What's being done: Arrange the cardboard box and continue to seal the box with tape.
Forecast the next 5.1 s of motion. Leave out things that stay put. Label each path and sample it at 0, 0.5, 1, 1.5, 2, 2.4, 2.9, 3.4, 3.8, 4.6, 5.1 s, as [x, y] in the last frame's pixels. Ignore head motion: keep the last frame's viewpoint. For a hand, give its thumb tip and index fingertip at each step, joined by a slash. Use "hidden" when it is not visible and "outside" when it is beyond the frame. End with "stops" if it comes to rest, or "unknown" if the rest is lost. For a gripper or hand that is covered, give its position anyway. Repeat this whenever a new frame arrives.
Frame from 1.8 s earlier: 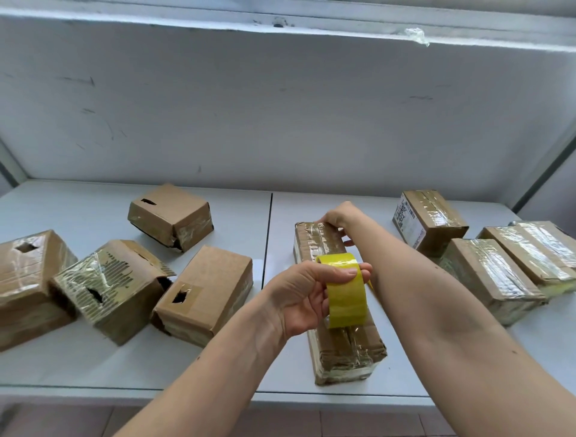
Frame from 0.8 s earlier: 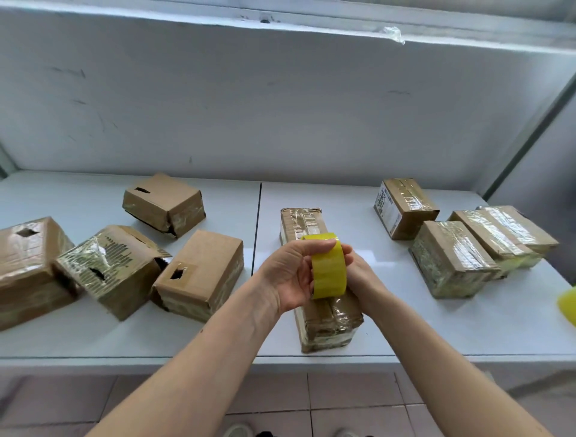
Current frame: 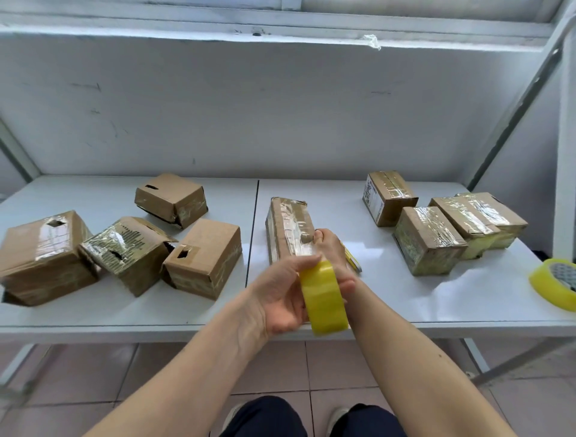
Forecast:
long taped cardboard box: [293, 245] [287, 246] [292, 252] [304, 227] [304, 226] [304, 222] [304, 222] [304, 222] [302, 225] [301, 222] [304, 212]
yellow tape roll: [323, 297] [296, 319] [298, 317] [295, 280] [295, 287] [296, 285] [288, 307] [289, 309] [287, 310] [277, 305] [281, 267]
yellow utility knife: [351, 259] [351, 259] [351, 259] hidden hidden hidden hidden [340, 249] hidden hidden [342, 253]
left hand: [328, 259]/[338, 267] [303, 280]/[310, 292] [303, 274]/[307, 287] [305, 248]/[293, 250] [308, 261]/[295, 255] [310, 258]/[297, 251] [301, 280]/[291, 271] [310, 283]/[301, 271] [304, 280]/[298, 278] [296, 279]/[264, 253] [295, 244]/[302, 231]
right hand: [322, 234]/[312, 243] [308, 220]/[297, 208] [266, 221]/[283, 202] [284, 194]/[302, 180] [285, 190]/[302, 177] [291, 198]/[303, 191] [289, 213]/[300, 203] [348, 259]/[351, 260] [308, 240]/[302, 223] [304, 248]/[306, 216] [314, 205]/[309, 189]

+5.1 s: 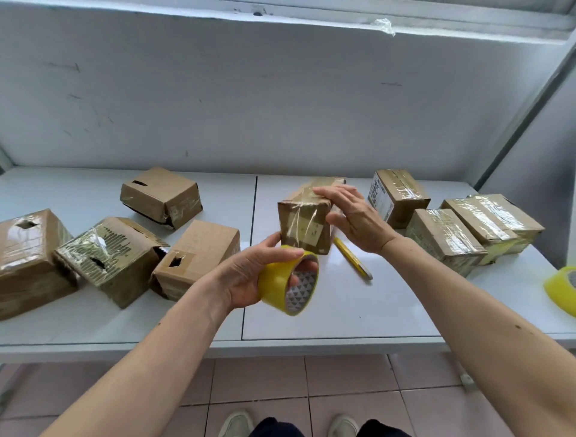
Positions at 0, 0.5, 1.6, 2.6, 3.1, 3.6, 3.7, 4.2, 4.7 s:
long taped cardboard box: [310, 214] [311, 210] [307, 188] [306, 173] [318, 176] [322, 232] [321, 237] [320, 244] [316, 251]
yellow tape roll: [289, 280] [306, 274] [286, 271] [299, 225] [288, 259] [270, 352] [274, 352] [302, 330] [315, 315]
left hand: [307, 255]/[312, 238] [338, 245]/[323, 230] [294, 227]/[290, 225] [312, 196]/[304, 172] [299, 249]/[302, 220] [306, 302]/[298, 315] [309, 300]/[301, 317] [324, 284]/[318, 303] [342, 281]/[318, 267]
right hand: [325, 208]/[317, 189] [346, 179]/[318, 198] [314, 132]/[320, 168] [293, 164]/[314, 121] [314, 119]/[339, 113] [328, 155]/[346, 178] [325, 165]/[344, 185] [319, 171]/[325, 171] [302, 201]/[323, 189]

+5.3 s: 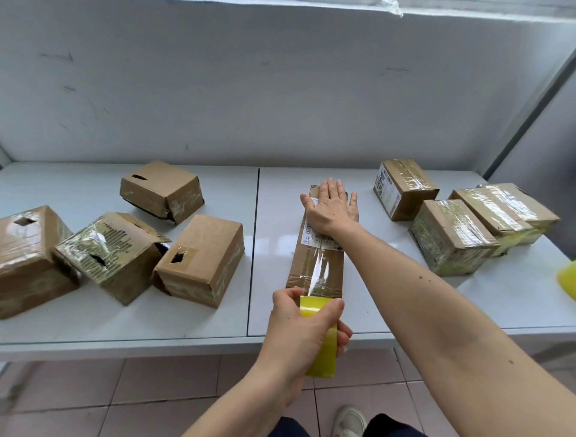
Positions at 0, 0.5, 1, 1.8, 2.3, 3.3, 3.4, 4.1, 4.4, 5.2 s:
long taped cardboard box: [319, 248] [318, 252] [319, 248] [318, 251] [307, 211] [322, 184] [323, 186] [337, 192] [345, 177] [345, 177]
yellow tape roll: [319, 336] [313, 345] [315, 337] [299, 337] [304, 266] [312, 248] [316, 252] [334, 238] [332, 229] [331, 215]
yellow utility knife: [363, 257] [363, 257] [363, 257] [363, 257] [363, 257] [363, 257] [363, 257] [363, 257] [363, 257] [415, 173]
left hand: [343, 302]/[315, 289] [337, 317]/[294, 288] [340, 309]/[299, 273] [315, 327]/[306, 283] [326, 249]/[320, 217] [329, 239]/[305, 187] [331, 235]/[303, 187] [349, 202]/[324, 191] [346, 188]/[330, 183] [345, 187]/[333, 169]
right hand: [306, 196]/[327, 181] [306, 196]/[327, 181] [296, 236]/[310, 211] [329, 264]/[322, 248] [336, 185]/[314, 198] [361, 120]/[348, 164] [356, 119]/[342, 156] [325, 123]/[332, 123] [383, 132]/[370, 145] [413, 184]/[410, 185]

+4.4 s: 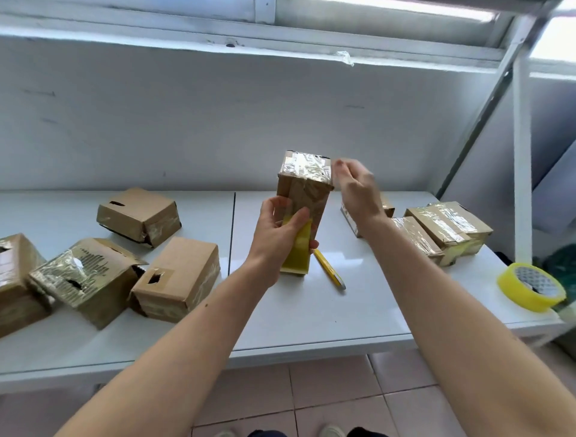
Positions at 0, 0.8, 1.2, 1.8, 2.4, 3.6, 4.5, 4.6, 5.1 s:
long taped cardboard box: [302, 205] [302, 205] [302, 205] [297, 198] [298, 205] [301, 208] [286, 262] [289, 262] [297, 263]
yellow tape roll: [296, 245] [297, 233] [298, 233] [289, 234] [252, 219] [272, 211] [263, 290] [263, 289] [266, 275]
yellow utility knife: [328, 268] [357, 196] [332, 203] [308, 165] [313, 163] [333, 266] stops
left hand: [306, 209]/[293, 205] [307, 208]/[297, 193] [309, 208]/[297, 191] [300, 210]/[294, 206] [265, 191]/[251, 194] [295, 161]/[277, 180] [261, 244]/[262, 261] [266, 243]/[259, 258] [284, 259]/[264, 248]
right hand: [337, 162]/[328, 172] [363, 205]/[361, 205] [340, 207]/[349, 219] [296, 180]/[309, 155] [292, 173]/[317, 162] [312, 128]/[315, 130] [299, 234]/[300, 253] [297, 223]/[299, 224] [287, 207]/[288, 205]

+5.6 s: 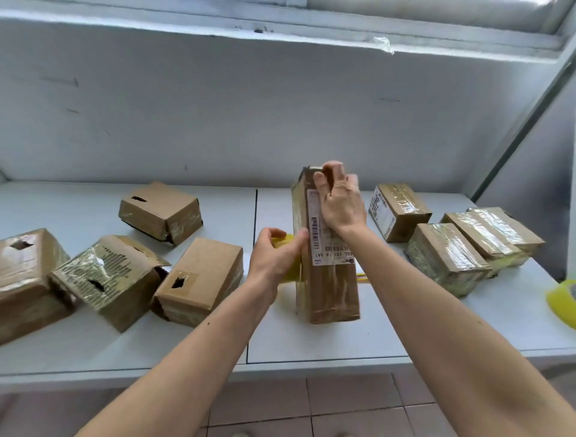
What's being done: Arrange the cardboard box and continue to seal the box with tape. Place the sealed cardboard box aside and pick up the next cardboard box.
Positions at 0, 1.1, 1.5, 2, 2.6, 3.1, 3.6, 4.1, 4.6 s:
long taped cardboard box: [326, 245] [333, 259] [314, 296] [314, 291] [319, 277] [333, 219] [350, 212] [355, 213] [355, 213]
yellow tape roll: [286, 259] [259, 249] [262, 301] [264, 299] [273, 272] [266, 234] [278, 234] [193, 288] [126, 306]
left hand: [309, 226]/[290, 231] [307, 206]/[291, 219] [313, 302]/[281, 276] [310, 299]/[283, 274] [271, 247]/[262, 244] [259, 203]/[260, 208] [272, 203]/[272, 207] [212, 259]/[186, 250] [167, 274]/[145, 269]
right hand: [319, 171]/[324, 170] [355, 209]/[352, 224] [321, 265]/[331, 267] [303, 227]/[322, 228] [303, 234]/[335, 222] [311, 207]/[345, 193] [327, 189]/[359, 178] [232, 255]/[257, 237] [220, 268]/[242, 267]

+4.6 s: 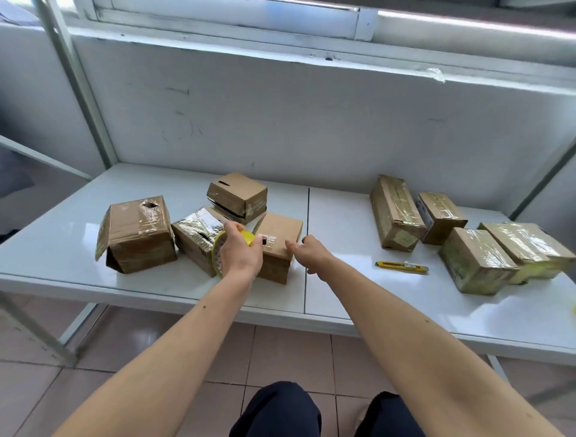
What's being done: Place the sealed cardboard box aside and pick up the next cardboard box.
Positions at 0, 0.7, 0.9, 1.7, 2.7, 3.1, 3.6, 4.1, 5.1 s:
yellow tape roll: [229, 251] [323, 249] [318, 243] [316, 249] [310, 249] [329, 249] [356, 242] [364, 249] [429, 263]
small plain cardboard box with a hole: [275, 247] [356, 241] [357, 237] [356, 239] [358, 238] [384, 240] stops
left hand: [259, 233]/[242, 228] [333, 232]/[319, 228] [332, 227]/[317, 224] [331, 227]/[316, 226] [326, 228]/[310, 225] [324, 228]/[329, 224] [362, 222]/[361, 210] [375, 226]/[371, 213] [365, 207]/[357, 200]
right hand: [289, 239]/[302, 243] [360, 230]/[377, 233] [340, 220]/[371, 217] [361, 225]/[366, 224] [361, 232]/[372, 234] [344, 230]/[351, 225] [364, 216]/[372, 206] [376, 220]/[380, 207] [418, 241]/[416, 242]

